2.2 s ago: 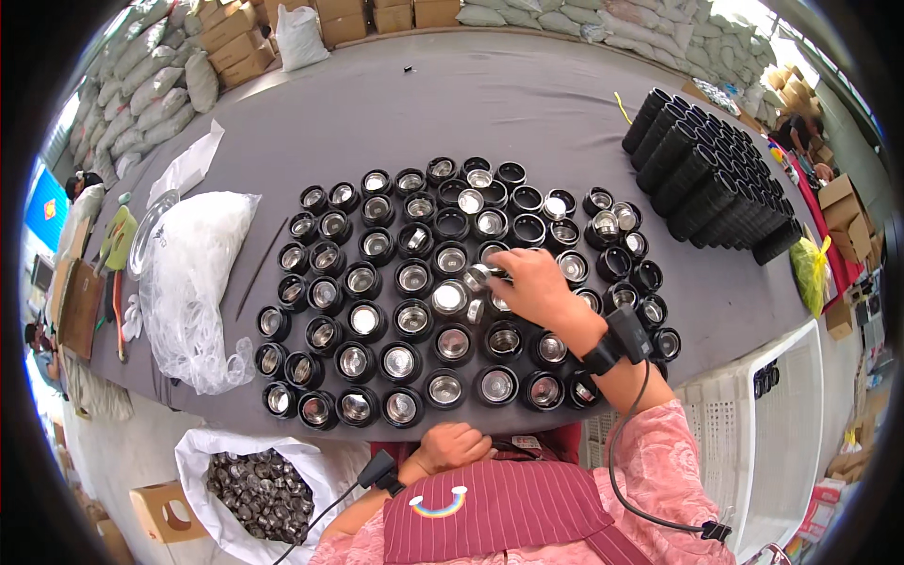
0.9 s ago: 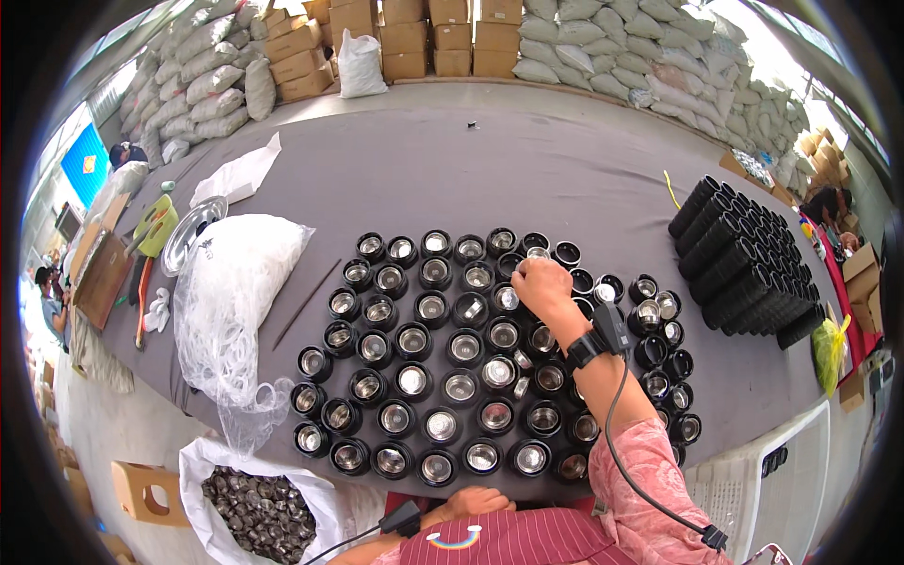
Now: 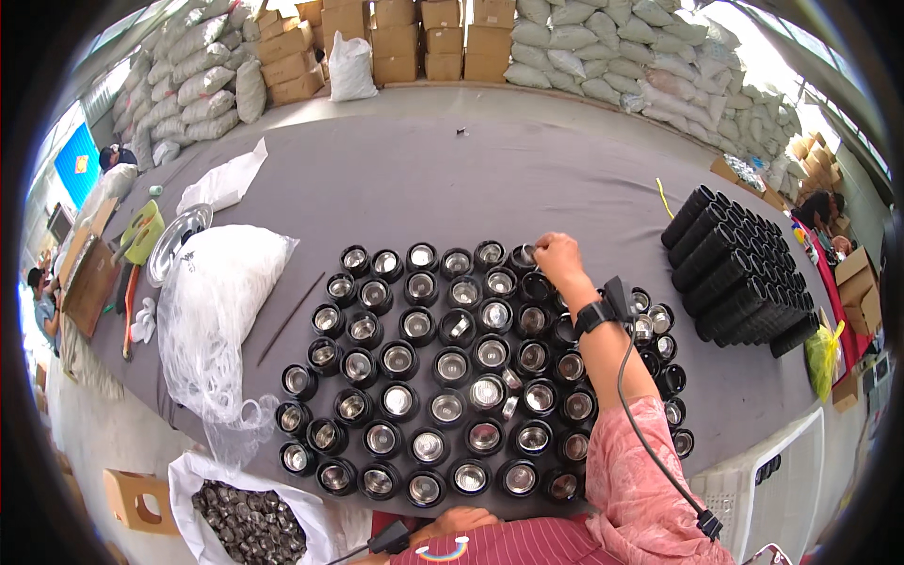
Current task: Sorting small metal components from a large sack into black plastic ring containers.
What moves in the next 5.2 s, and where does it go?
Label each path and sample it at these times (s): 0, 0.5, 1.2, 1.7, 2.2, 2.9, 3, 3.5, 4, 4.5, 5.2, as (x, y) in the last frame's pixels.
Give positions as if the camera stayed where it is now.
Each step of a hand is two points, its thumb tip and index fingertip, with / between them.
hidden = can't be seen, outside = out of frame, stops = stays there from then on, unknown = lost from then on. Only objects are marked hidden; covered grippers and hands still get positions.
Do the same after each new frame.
small metal strainer cup: (486, 391) (486, 391) (486, 391) (485, 388) (484, 388) (531, 316) stops
small metal strainer cup: (511, 379) (511, 379) (511, 379) (511, 379) (511, 379) (511, 379) (511, 379) (516, 355) (501, 354) (488, 375) (595, 301)
right hand: (540, 247)/(537, 243) (510, 301)/(509, 297) (549, 297)/(540, 297) (495, 400)/(478, 371) (492, 401)/(467, 373) (547, 330)/(547, 321) (540, 363)/(540, 356) (523, 357)/(525, 358) (506, 359)/(505, 350) (505, 364)/(513, 360) (589, 308)/(597, 285)

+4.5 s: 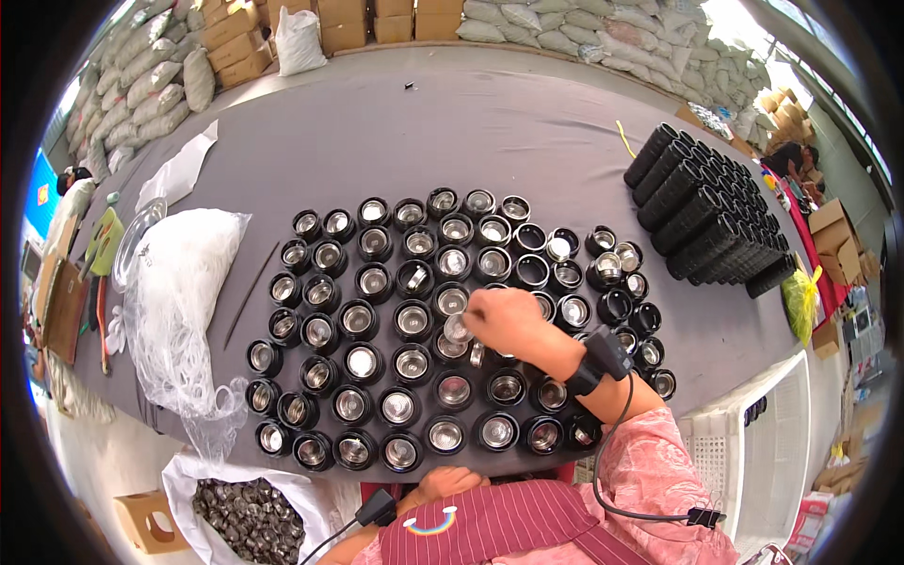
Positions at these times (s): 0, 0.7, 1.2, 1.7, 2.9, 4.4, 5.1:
small metal strainer cup: (458, 328) (563, 244) hidden hidden hidden hidden hidden
small metal strainer cup: (476, 355) (476, 355) (476, 355) (499, 319) hidden hidden hidden
small metal strainer cup: (627, 257) (627, 257) (627, 257) (627, 257) (627, 257) (625, 258) (654, 317)
right hand: (472, 314)/(480, 309) (556, 251)/(562, 227) (522, 260)/(528, 249) (512, 309)/(508, 302) (491, 287)/(492, 271) (631, 253)/(630, 241) (645, 290)/(644, 283)

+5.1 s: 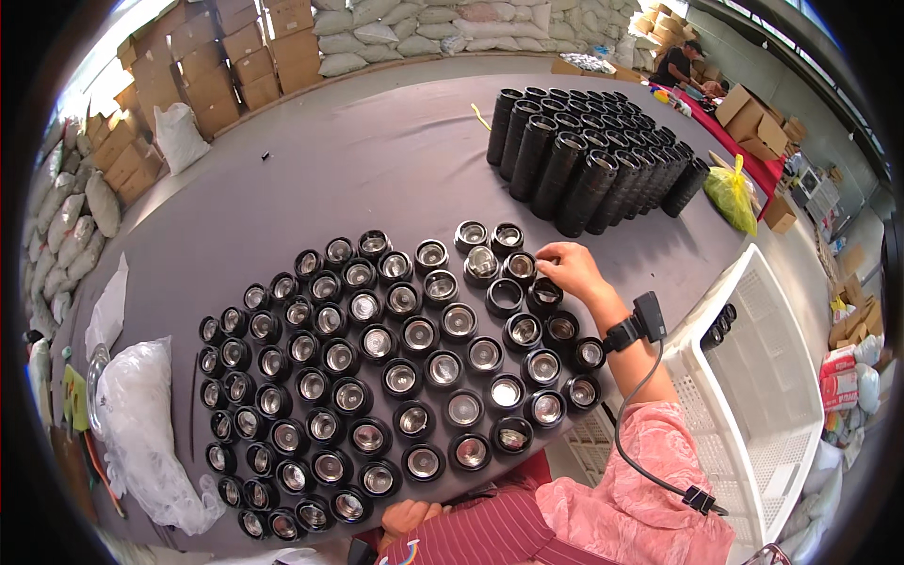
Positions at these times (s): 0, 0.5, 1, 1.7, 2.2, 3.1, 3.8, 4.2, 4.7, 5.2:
small metal strainer cup: (482, 263) (495, 241) (490, 250) (592, 312) (562, 379) (436, 496) (422, 475) (408, 468) (401, 464) (368, 473)
right hand: (536, 266)/(536, 258) (499, 237)/(497, 234) (491, 256)/(494, 248) (601, 305)/(601, 301) (570, 366)/(569, 363) (489, 377)/(489, 369) (491, 264)/(488, 265) (485, 273)/(481, 269) (451, 286)/(446, 288) (474, 248)/(465, 243)

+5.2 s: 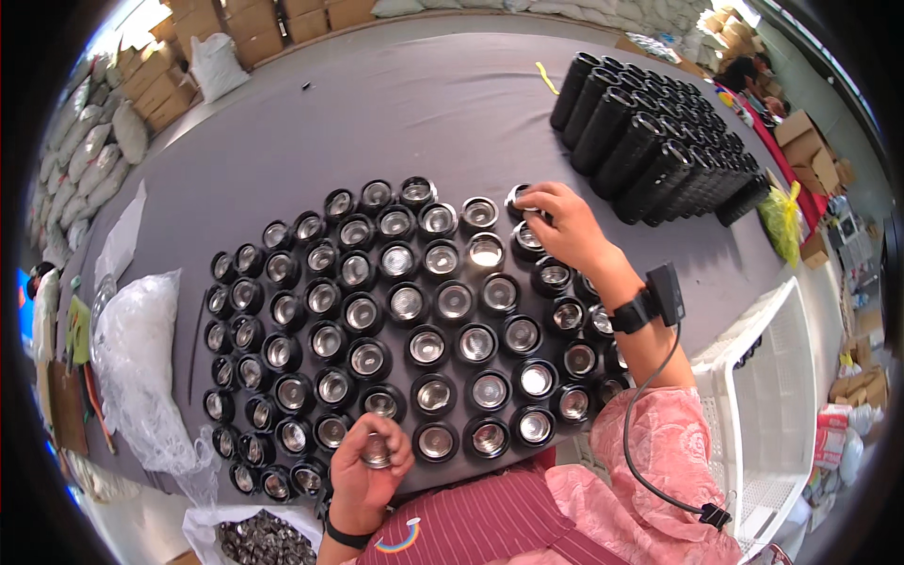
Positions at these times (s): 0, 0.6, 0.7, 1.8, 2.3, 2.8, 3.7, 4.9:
small metal strainer cup: (376, 451) (382, 453) (382, 451) (307, 564) hidden hidden hidden hidden
left hand: (354, 423)/(380, 433) (363, 423)/(384, 433) (363, 423)/(384, 432) outside/(284, 530) unknown
right hand: (530, 215)/(521, 207) (603, 257)/(588, 240) (602, 256)/(588, 239) (655, 536)/(647, 511) unknown

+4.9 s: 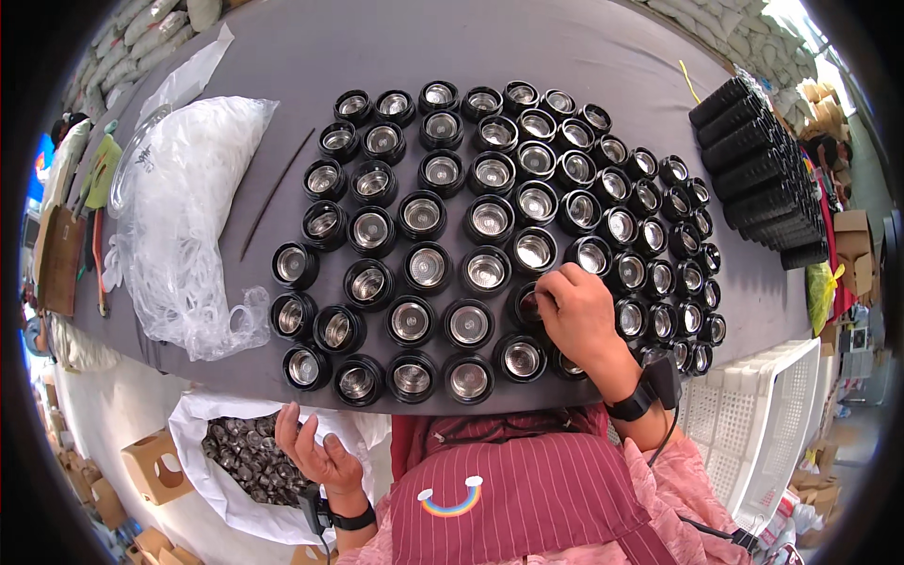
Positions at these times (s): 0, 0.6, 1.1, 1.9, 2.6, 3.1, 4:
left hand: (325, 434)/(309, 414) (339, 433)/(324, 415) (414, 427)/(413, 418) (324, 383)/(315, 363) (332, 385)/(327, 365) (320, 373)/(305, 345) (320, 335)/(309, 318)
right hand: (541, 295)/(546, 289) (560, 298)/(560, 288) (582, 389)/(584, 385) (379, 397)/(360, 381) (380, 404)/(368, 385) (349, 371)/(348, 350) (363, 340)/(362, 332)

